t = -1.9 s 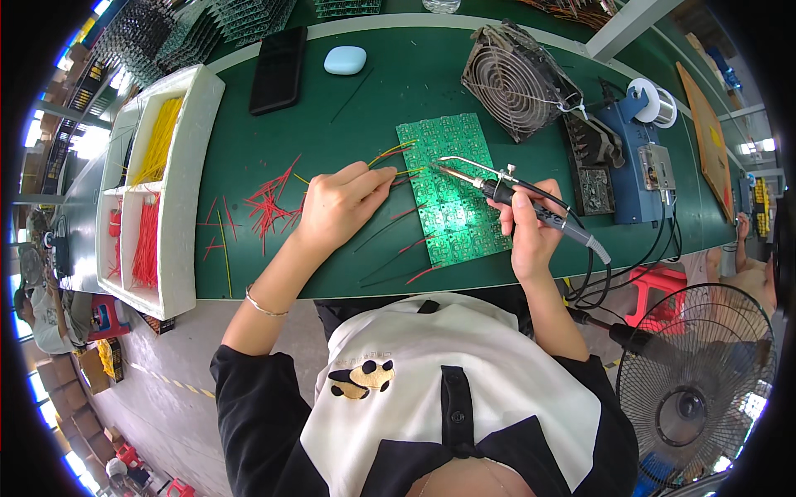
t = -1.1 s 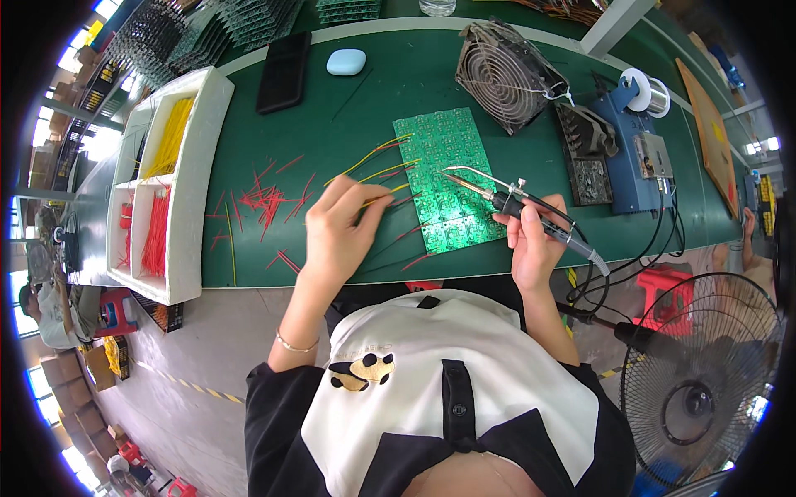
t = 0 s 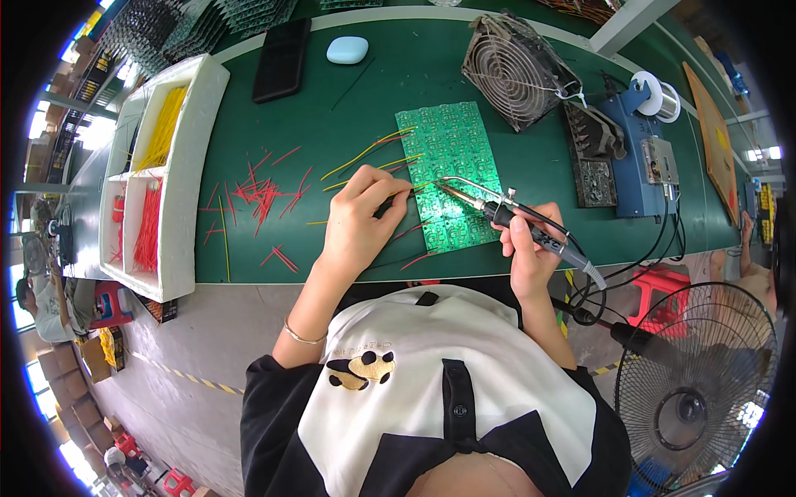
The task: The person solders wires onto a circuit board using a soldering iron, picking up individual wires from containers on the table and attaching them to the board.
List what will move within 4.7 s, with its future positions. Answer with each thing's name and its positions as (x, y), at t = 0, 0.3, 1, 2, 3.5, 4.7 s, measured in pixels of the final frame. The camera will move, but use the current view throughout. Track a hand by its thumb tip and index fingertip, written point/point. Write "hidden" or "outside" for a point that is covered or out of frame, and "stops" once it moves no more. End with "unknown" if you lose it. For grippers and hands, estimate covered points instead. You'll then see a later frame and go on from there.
soldering iron: (522, 226) (522, 226) (522, 227) (538, 233) (529, 246) (537, 253)
yellow wire: (410, 188) (410, 188) (410, 189) (364, 165) stops
yellow wire: hidden hidden hidden (403, 218) (417, 217) (375, 188)
left hand: (402, 193)/(407, 185) (402, 194)/(407, 186) (404, 194)/(408, 188) (396, 226)/(402, 212) (408, 221)/(417, 212) (371, 246)/(376, 230)
right hand: (515, 218)/(517, 216) (513, 219)/(518, 215) (514, 220)/(519, 217) (541, 227)/(541, 227) (526, 239)/(526, 240) (541, 246)/(537, 246)

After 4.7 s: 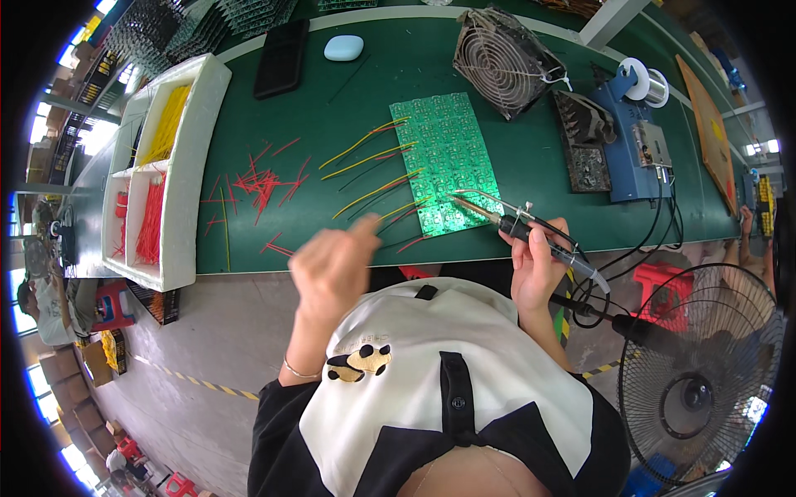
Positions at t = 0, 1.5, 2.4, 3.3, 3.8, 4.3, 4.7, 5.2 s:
soldering iron: (531, 236) (515, 221) (512, 223) (529, 210) stops
bunch of red wires: hidden hidden hidden hidden hidden (153, 211) (126, 215) (110, 160)
yellow wire: hidden (406, 191) (409, 195) (373, 215) stops
left hand: (367, 231)/(371, 214) (399, 201)/(404, 194) (402, 201)/(406, 192) (336, 200)/(326, 168) (159, 210)/(157, 212) (153, 212)/(149, 210) (129, 218)/(128, 218) (118, 165)/(118, 159)
right hand: (535, 229)/(531, 229) (510, 215)/(514, 212) (507, 216)/(510, 216) (533, 205)/(530, 205) (529, 202)/(526, 202) (526, 202)/(523, 201) stops

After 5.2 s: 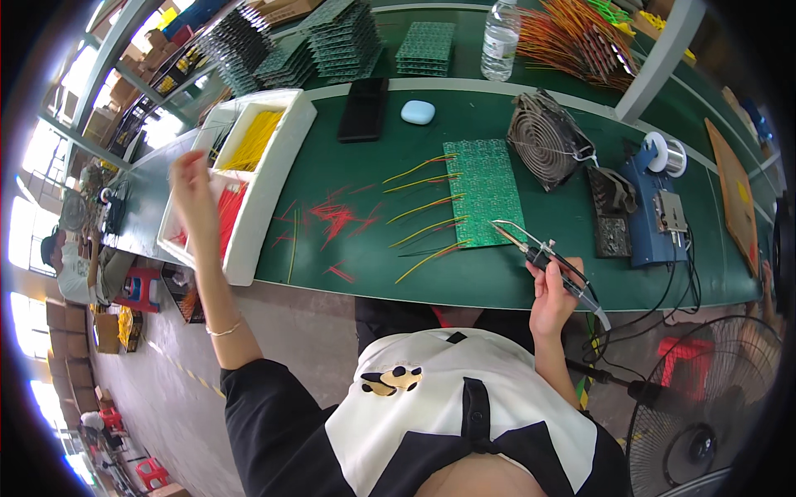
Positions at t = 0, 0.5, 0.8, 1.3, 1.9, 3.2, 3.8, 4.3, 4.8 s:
soldering iron: (552, 267) (552, 269) (554, 270) (577, 218) (558, 231) (566, 233) stops
green circuit board: (484, 191) (481, 192) (489, 209) (509, 246) stops
bunch of red wires: (199, 155) (435, 126) (445, 142) (460, 156) (455, 193) (460, 165) (467, 190) stops
red wire: hidden hidden hidden hidden (473, 198) (477, 177) (484, 194) stops
left hand: (206, 162)/(206, 157) (436, 136)/(433, 137) (450, 155)/(446, 158) (461, 171)/(456, 169) (461, 201)/(456, 201) (472, 183)/(468, 185) (470, 196)/(473, 189) stops
right hand: (551, 264)/(553, 260) (553, 264)/(551, 265) (555, 264)/(553, 266) (572, 211)/(572, 215) (552, 221)/(553, 228) (562, 220)/(562, 228) stops

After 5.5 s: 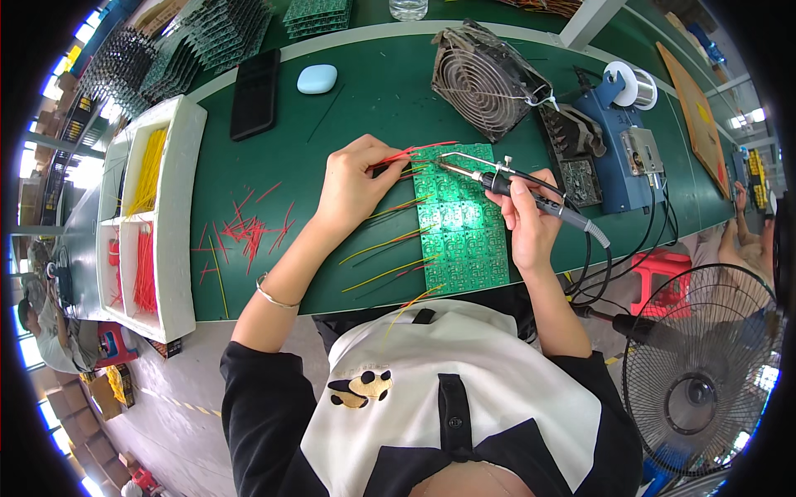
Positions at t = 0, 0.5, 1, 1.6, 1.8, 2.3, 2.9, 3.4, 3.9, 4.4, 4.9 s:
soldering iron: (525, 195) (524, 195) (539, 188) (535, 220) (531, 221) (531, 221) (528, 225) stops
bunch of red wires: (394, 158) (394, 158) (392, 156) (368, 189) (376, 185) (376, 152) (378, 215) (362, 212) stops
red wire: (417, 163) (416, 164) (413, 161) (370, 170) stops
left hand: (400, 163)/(404, 154) (400, 162)/(404, 154) (395, 158)/(400, 149) (373, 192)/(372, 181) (385, 197)/(379, 185) (376, 169)/(383, 179) (395, 196)/(393, 188) stops
right hand: (516, 181)/(517, 190) (515, 180)/(515, 190) (544, 177)/(536, 183) (535, 209)/(532, 213) (530, 209)/(529, 214) (528, 211)/(528, 214) (525, 216)/(526, 217) (524, 218)/(524, 217) (523, 219)/(523, 219) stops

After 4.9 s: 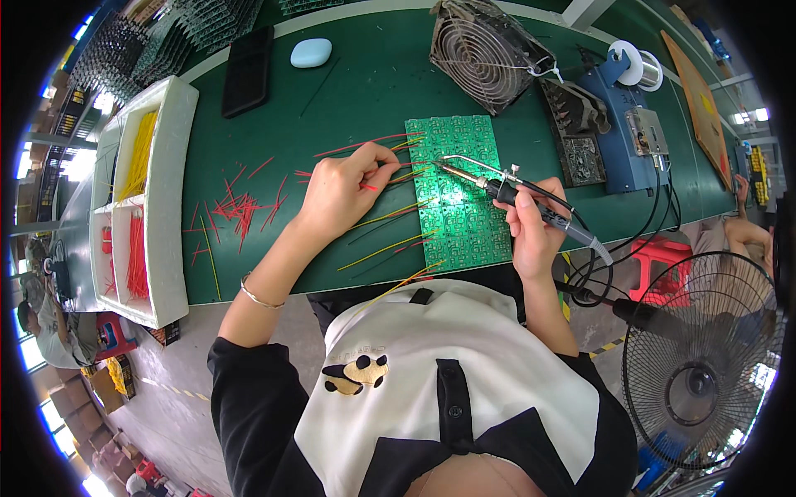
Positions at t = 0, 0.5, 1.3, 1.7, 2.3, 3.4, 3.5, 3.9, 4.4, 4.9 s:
soldering iron: (525, 203) (524, 203) (545, 207) (535, 186) (541, 196) (518, 204) (518, 208) stops
green circuit board: (458, 193) (458, 193) (458, 193) (454, 186) (445, 167) stops
bunch of red wires: (363, 186) (362, 187) (315, 164) (360, 216) (360, 177) (371, 184) stops
red wire: (404, 164) (404, 164) (380, 149) stops
left hand: (391, 169)/(387, 163) (387, 168)/(385, 163) (367, 148)/(365, 148) (417, 217)/(404, 201) (383, 174)/(376, 166) (393, 179)/(387, 172) stops
right hand: (521, 191)/(521, 197) (520, 191)/(520, 196) (546, 199)/(542, 202) (537, 177)/(531, 182) (539, 187)/(534, 186) (513, 198)/(514, 194) (509, 199)/(511, 196) (509, 200)/(510, 199) (507, 201)/(511, 201) (514, 204)/(513, 203)

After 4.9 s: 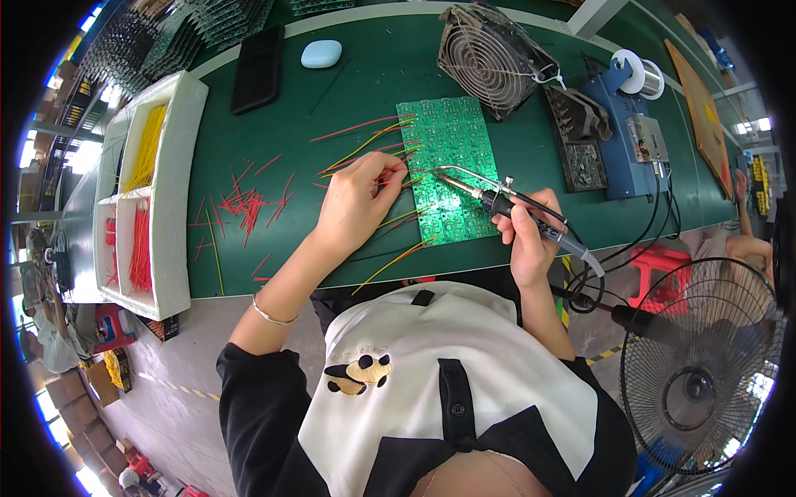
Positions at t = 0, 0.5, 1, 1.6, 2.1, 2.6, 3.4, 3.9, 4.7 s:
bunch of red wires: (378, 181) (380, 183) (383, 180) (373, 185) (379, 196) (304, 214) (369, 187) (374, 191) (380, 195)
left hand: (399, 174)/(396, 171) (400, 178)/(395, 171) (401, 176)/(398, 169) (380, 164)/(383, 162) (397, 197)/(389, 184) (322, 212)/(315, 207) (398, 177)/(400, 171) (398, 173)/(404, 166) (401, 179)/(404, 174)
right hand: (516, 207)/(516, 206) (517, 205)/(515, 204) (534, 200)/(528, 204) (533, 198)/(528, 201) (537, 200)/(528, 200) (537, 199)/(529, 200) (527, 200)/(525, 198) (525, 200)/(522, 202) (516, 202)/(515, 206)

